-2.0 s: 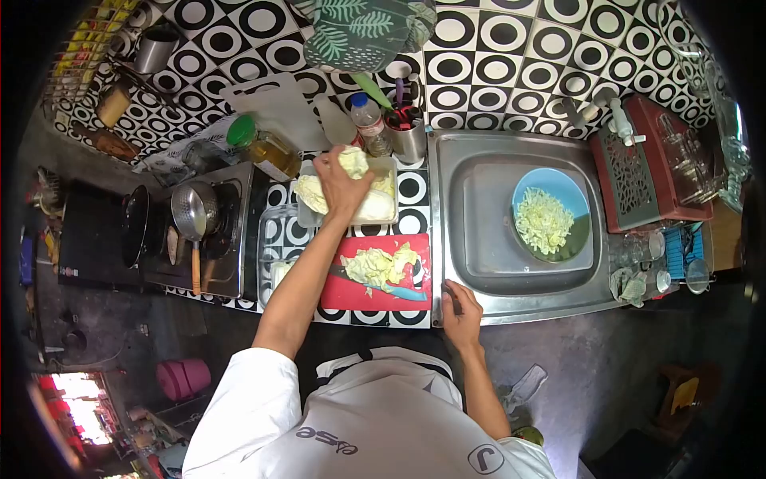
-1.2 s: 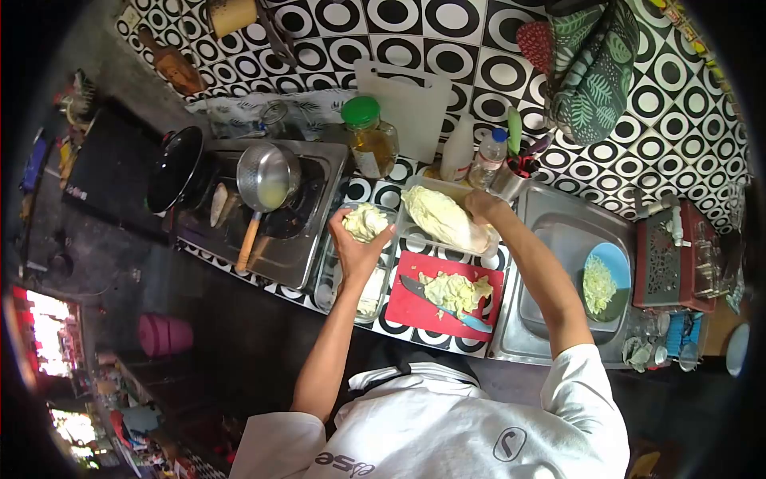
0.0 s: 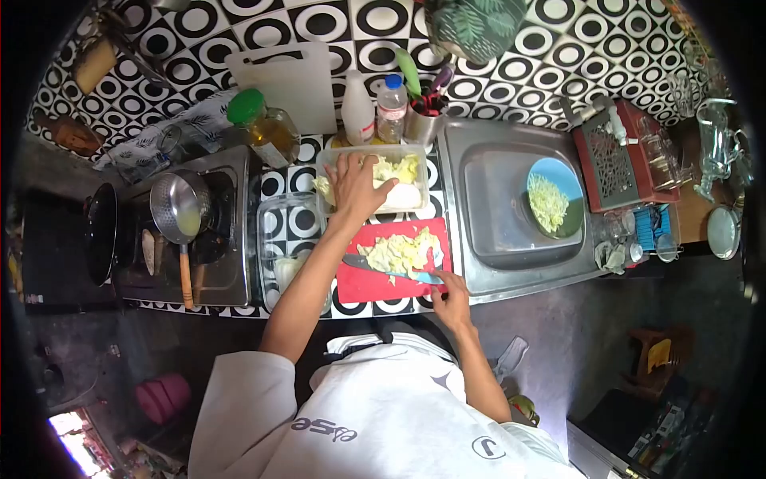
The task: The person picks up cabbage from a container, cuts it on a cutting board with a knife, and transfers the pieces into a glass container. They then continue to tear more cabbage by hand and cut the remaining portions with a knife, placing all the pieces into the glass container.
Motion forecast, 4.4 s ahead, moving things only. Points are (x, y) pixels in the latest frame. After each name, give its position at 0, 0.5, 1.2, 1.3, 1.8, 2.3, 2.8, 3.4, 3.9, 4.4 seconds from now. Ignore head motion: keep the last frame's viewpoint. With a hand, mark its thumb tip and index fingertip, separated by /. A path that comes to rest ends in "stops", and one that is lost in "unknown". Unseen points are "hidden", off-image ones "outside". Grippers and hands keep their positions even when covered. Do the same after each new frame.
knife with blue handle: (397, 271) (390, 266) (450, 269) (451, 264) (432, 254) (434, 265) stops
large cabbage leaf: (396, 253) (396, 253) (401, 250) (400, 249) (314, 229) (298, 227) (312, 219) (301, 220) stops
left hand: (393, 183)/(373, 162) (390, 296)/(371, 280) (382, 260)/(382, 242) (380, 259)/(382, 245) (309, 244)/(308, 240) (281, 230)/(292, 230) (304, 232)/(309, 228) (295, 225)/(297, 227) (293, 228)/(289, 232) (293, 223)/(292, 232)
right hand: (435, 289)/(436, 274) (423, 282)/(424, 269) (468, 286)/(464, 287) (471, 285)/(469, 286) (436, 291)/(446, 280) (356, 270)/(369, 255) (298, 234)/(316, 233) (294, 229)/(306, 229) (300, 235)/(307, 233) (293, 230)/(306, 236)

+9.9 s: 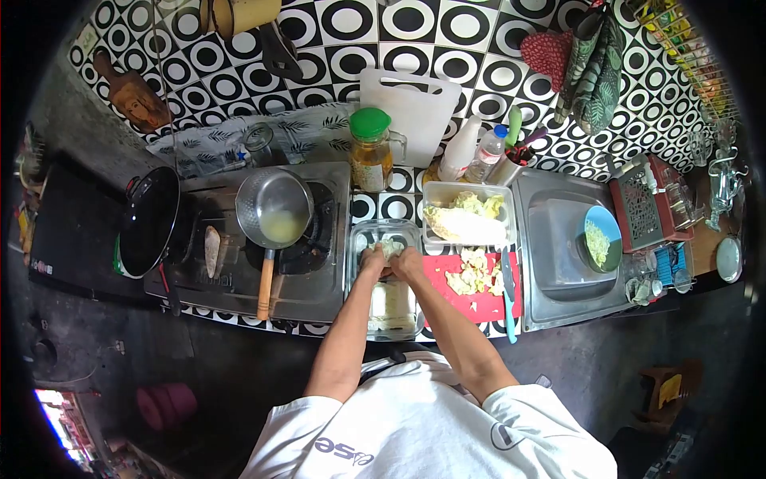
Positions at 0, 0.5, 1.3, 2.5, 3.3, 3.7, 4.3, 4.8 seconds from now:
large cabbage leaf: (388, 249) (395, 240) (409, 249) (398, 270) (390, 298) (385, 291) (392, 301) (392, 301)
left hand: (378, 242)/(380, 249) (379, 243)/(383, 249) (383, 260)/(382, 256) (390, 261)/(398, 261) (377, 305)/(366, 289) (391, 321)/(387, 291) (403, 311)/(395, 290) (460, 288)/(448, 272)
right hand: (392, 255)/(402, 259) (400, 244)/(408, 237) (413, 251)/(418, 245) (414, 274)/(415, 263) (411, 300)/(415, 284) (395, 315)/(395, 289) (429, 296)/(431, 288) (502, 298)/(501, 294)

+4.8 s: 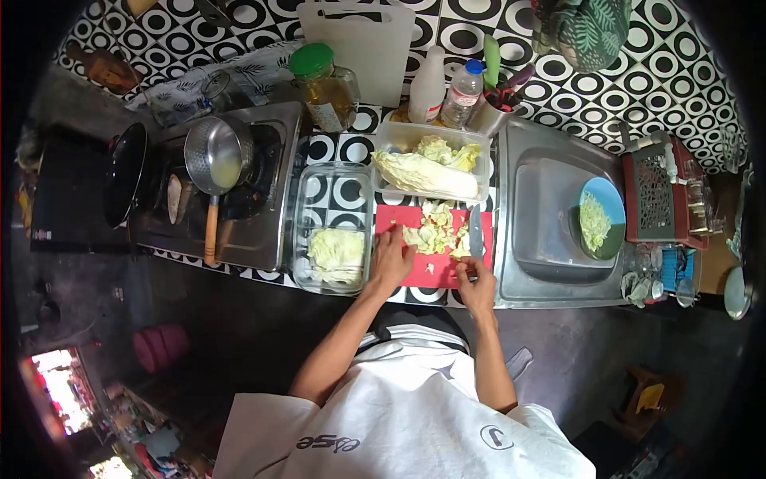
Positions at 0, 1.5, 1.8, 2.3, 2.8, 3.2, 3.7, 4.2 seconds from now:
small cabbage leaf: (420, 238) (337, 201) stops
left hand: (412, 247)/(401, 226) (329, 205)/(317, 192) (330, 206)/(319, 193) (331, 201)/(328, 202) (327, 203)/(328, 200) (329, 206)/(329, 202) (326, 206)/(326, 193) (327, 207)/(328, 200)
right hand: (461, 266)/(462, 261) (347, 205)/(353, 200) (349, 207)/(348, 193) (346, 214)/(339, 197) (347, 204)/(345, 201) (345, 209)/(347, 203) (343, 206)/(345, 201) (347, 203)/(348, 201)

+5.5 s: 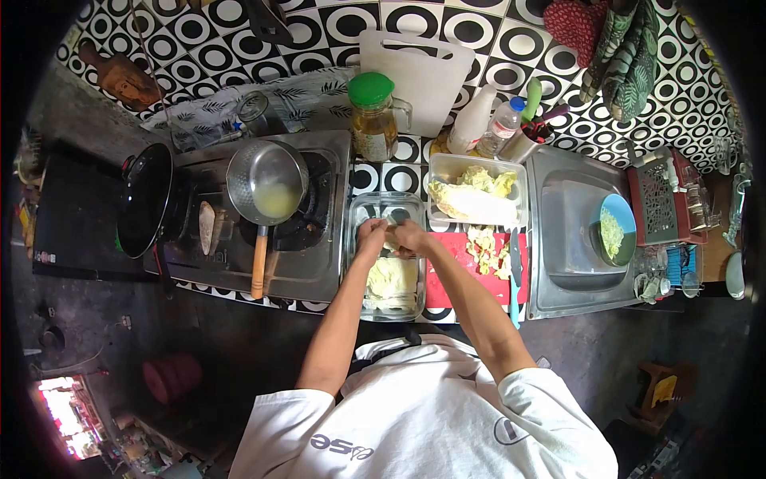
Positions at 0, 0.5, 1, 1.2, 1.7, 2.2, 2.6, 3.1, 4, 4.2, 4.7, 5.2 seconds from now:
small cabbage leaf: (390, 237) (385, 223) (385, 219) (386, 220) (385, 218) (391, 216) (390, 218) (393, 218) (390, 217) (389, 221) (400, 218) (402, 238)
left hand: (385, 220)/(385, 224) (383, 215)/(378, 216) (386, 221)/(383, 212) (384, 218)/(378, 206) (387, 219)/(382, 207) (392, 221)/(379, 207) (374, 219)/(375, 218) (379, 215)/(381, 216) (383, 222)/(378, 218) (380, 216)/(377, 214) (379, 226)/(379, 226) (379, 232)/(397, 234)
right hand: (391, 230)/(391, 241) (391, 213)/(400, 229) (389, 217)/(398, 229) (389, 222)/(399, 231) (389, 216)/(398, 227) (395, 216)/(399, 227) (387, 213)/(402, 226) (391, 211)/(402, 222) (392, 220)/(399, 222) (394, 221)/(401, 223) (408, 219)/(413, 223) (412, 243)/(410, 234)

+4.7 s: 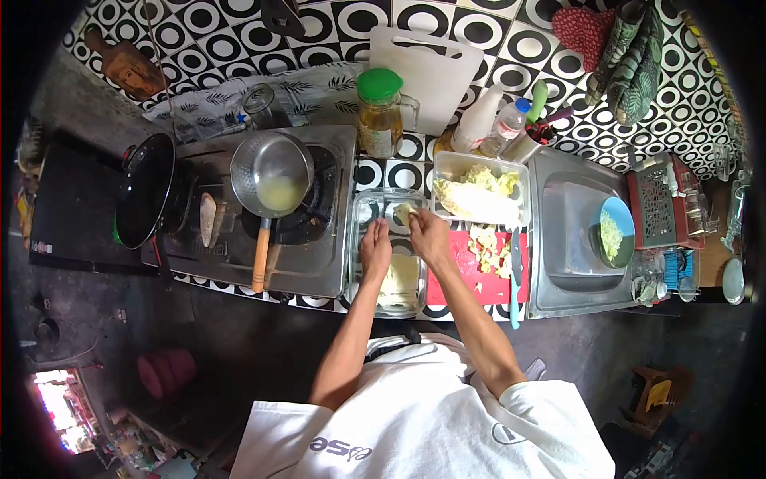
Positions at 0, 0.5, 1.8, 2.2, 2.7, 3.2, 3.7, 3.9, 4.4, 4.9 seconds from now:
knife with blue handle: (516, 278) (516, 278) (516, 278) (516, 278) (516, 278) (537, 276) (499, 281) (485, 280) stops
small cabbage leaf: (405, 214) (405, 234) (390, 266) (392, 264) (393, 275) stops
narrow cabbage piece: hidden hidden hidden hidden (502, 260) (512, 257) (458, 243) (414, 226) (393, 219) (391, 216)
left hand: (383, 222)/(383, 222) (383, 227)/(400, 230) (397, 282)/(398, 271) (396, 287)/(398, 275) (500, 283)/(497, 271) (513, 272)/(504, 263) (457, 258)/(447, 247) (411, 235)/(406, 220) (393, 229)/(385, 208) (455, 260)/(454, 244)
right hand: (413, 215)/(417, 220) (416, 239)/(414, 230) (412, 310)/(409, 282) (417, 307)/(412, 279) (514, 290)/(526, 279) (532, 297)/(538, 285) (514, 307)/(513, 293) (505, 304)/(502, 289) (501, 275)/(509, 263) (490, 250)/(511, 238)

